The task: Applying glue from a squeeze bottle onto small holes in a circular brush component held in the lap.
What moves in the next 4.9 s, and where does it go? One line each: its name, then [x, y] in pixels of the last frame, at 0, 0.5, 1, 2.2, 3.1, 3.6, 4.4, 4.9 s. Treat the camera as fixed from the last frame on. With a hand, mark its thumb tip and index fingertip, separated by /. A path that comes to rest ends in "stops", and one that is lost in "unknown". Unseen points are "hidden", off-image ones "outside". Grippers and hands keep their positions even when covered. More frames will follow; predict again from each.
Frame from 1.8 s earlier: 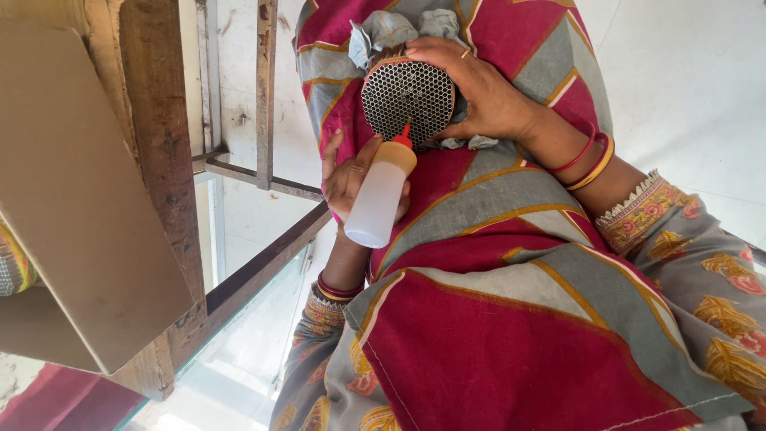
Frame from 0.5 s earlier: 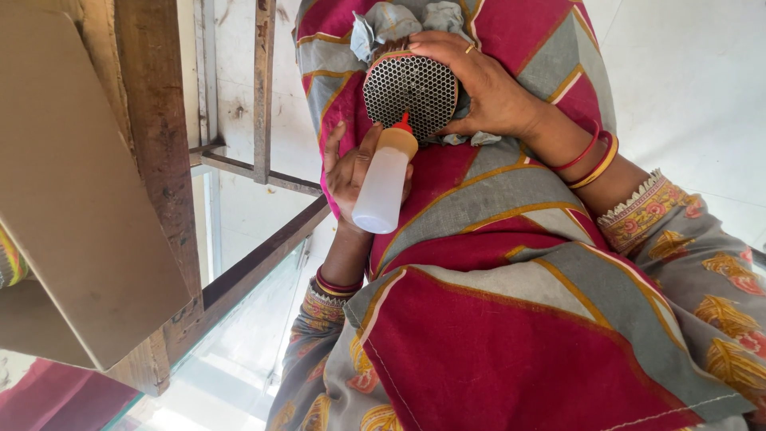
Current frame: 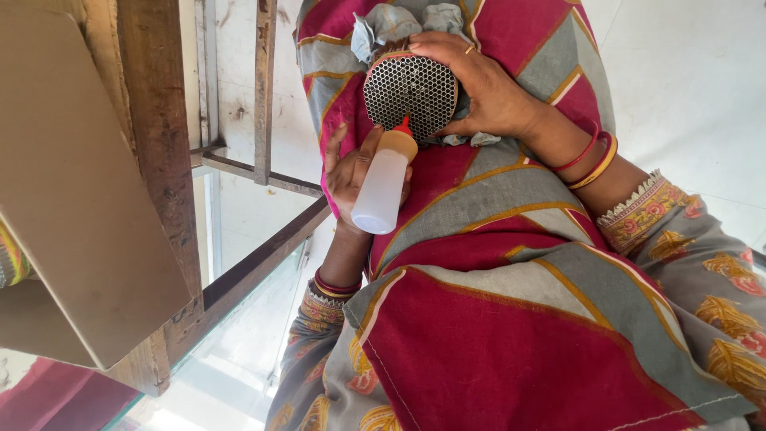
squeeze bottle with red nozzle: [384, 180] [383, 182] [383, 184] [380, 189] [378, 194] [379, 197] [367, 207] [365, 153]
left hand: [409, 159]/[393, 152] [409, 163]/[390, 144] [409, 163]/[390, 157] [407, 169]/[386, 157] [407, 177]/[386, 163] [408, 178]/[386, 163] [400, 198]/[384, 174] [395, 135]/[381, 120]

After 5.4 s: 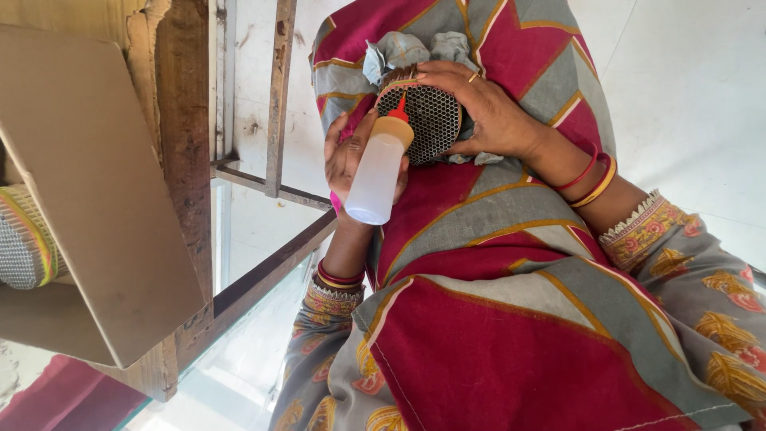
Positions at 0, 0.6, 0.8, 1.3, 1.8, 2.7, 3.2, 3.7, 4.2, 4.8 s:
squeeze bottle with red nozzle: [378, 168] [381, 173] [381, 169] [383, 171] [384, 174] [385, 184] [385, 187] [384, 191] stops
left hand: [407, 152]/[370, 126] [411, 157]/[384, 136] [409, 148]/[387, 138] [408, 150]/[385, 140] [411, 153]/[387, 140] [412, 168]/[391, 154] [412, 170]/[394, 156] [412, 173]/[391, 158] [410, 175]/[392, 163] [410, 177]/[390, 165]

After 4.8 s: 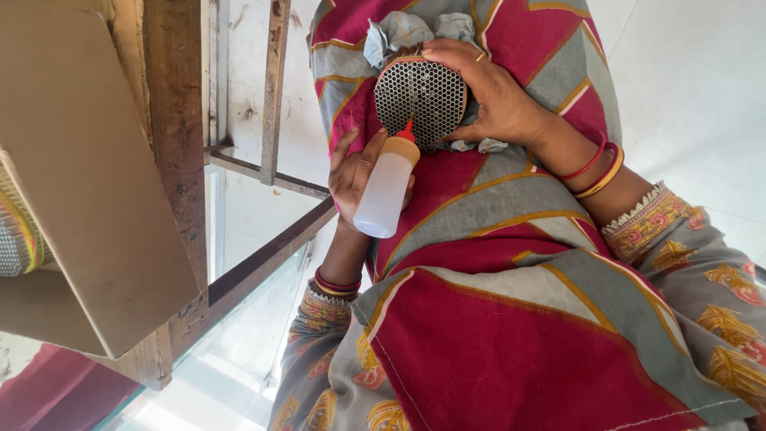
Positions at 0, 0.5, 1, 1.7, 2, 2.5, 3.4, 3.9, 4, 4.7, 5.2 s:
squeeze bottle with red nozzle: [387, 184] [388, 188] [387, 182] [373, 192] [376, 194] [387, 188] [386, 190] [385, 194] stops
left hand: [412, 165]/[392, 153] [414, 169]/[396, 158] [417, 165]/[389, 134] [402, 177]/[389, 165] [404, 178]/[390, 166] [416, 175]/[395, 150] [415, 174]/[396, 153] [414, 178]/[395, 164] [415, 182]/[396, 165] [414, 181]/[390, 150] [414, 182]/[395, 165]

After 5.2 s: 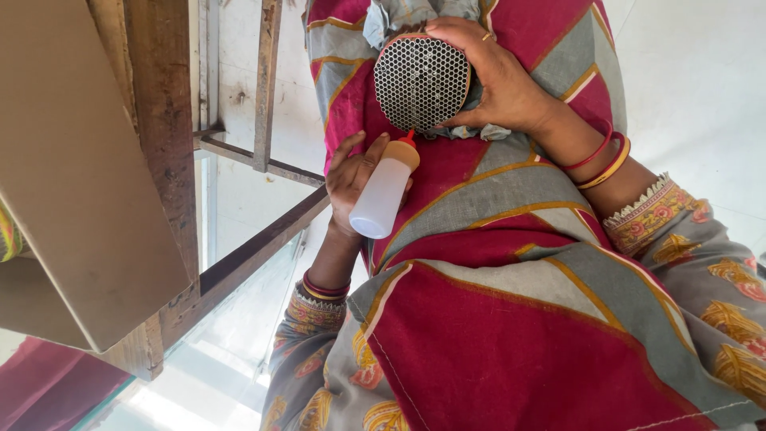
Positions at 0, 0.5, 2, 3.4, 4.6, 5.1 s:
squeeze bottle with red nozzle: [384, 187] [383, 190] [386, 188] [384, 193] [379, 134] [380, 138]
left hand: [414, 171]/[395, 153] [416, 178]/[394, 155] [416, 173]/[397, 157] [413, 183]/[385, 147] [409, 116]/[385, 96] [409, 118]/[385, 104]

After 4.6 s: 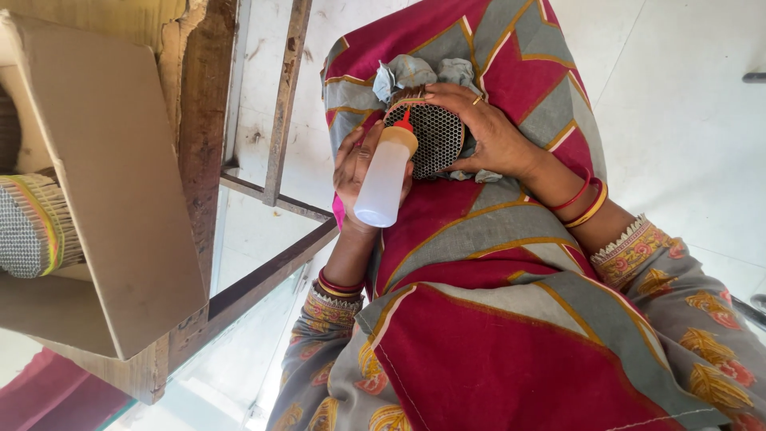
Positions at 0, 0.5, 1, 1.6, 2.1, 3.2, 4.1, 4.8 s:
squeeze bottle with red nozzle: [385, 174] [386, 177] [384, 178] [385, 185] [385, 189] [386, 196] [386, 197] [387, 204]
left hand: [412, 159]/[391, 142] [412, 161]/[391, 148] [411, 162]/[391, 148] [412, 168]/[390, 154] [413, 176]/[390, 160] [412, 181]/[396, 173] [411, 184]/[390, 173] [413, 189]/[394, 176]

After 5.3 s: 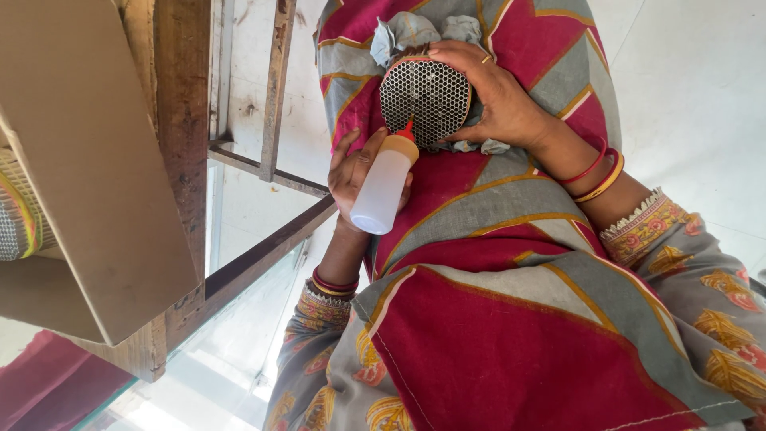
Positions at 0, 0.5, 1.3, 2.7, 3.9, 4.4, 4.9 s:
left hand: [413, 167]/[395, 152] [411, 170]/[396, 155] [417, 165]/[395, 139] [415, 171]/[388, 136] [415, 175]/[395, 156] [414, 176]/[396, 164] [412, 179]/[396, 163]

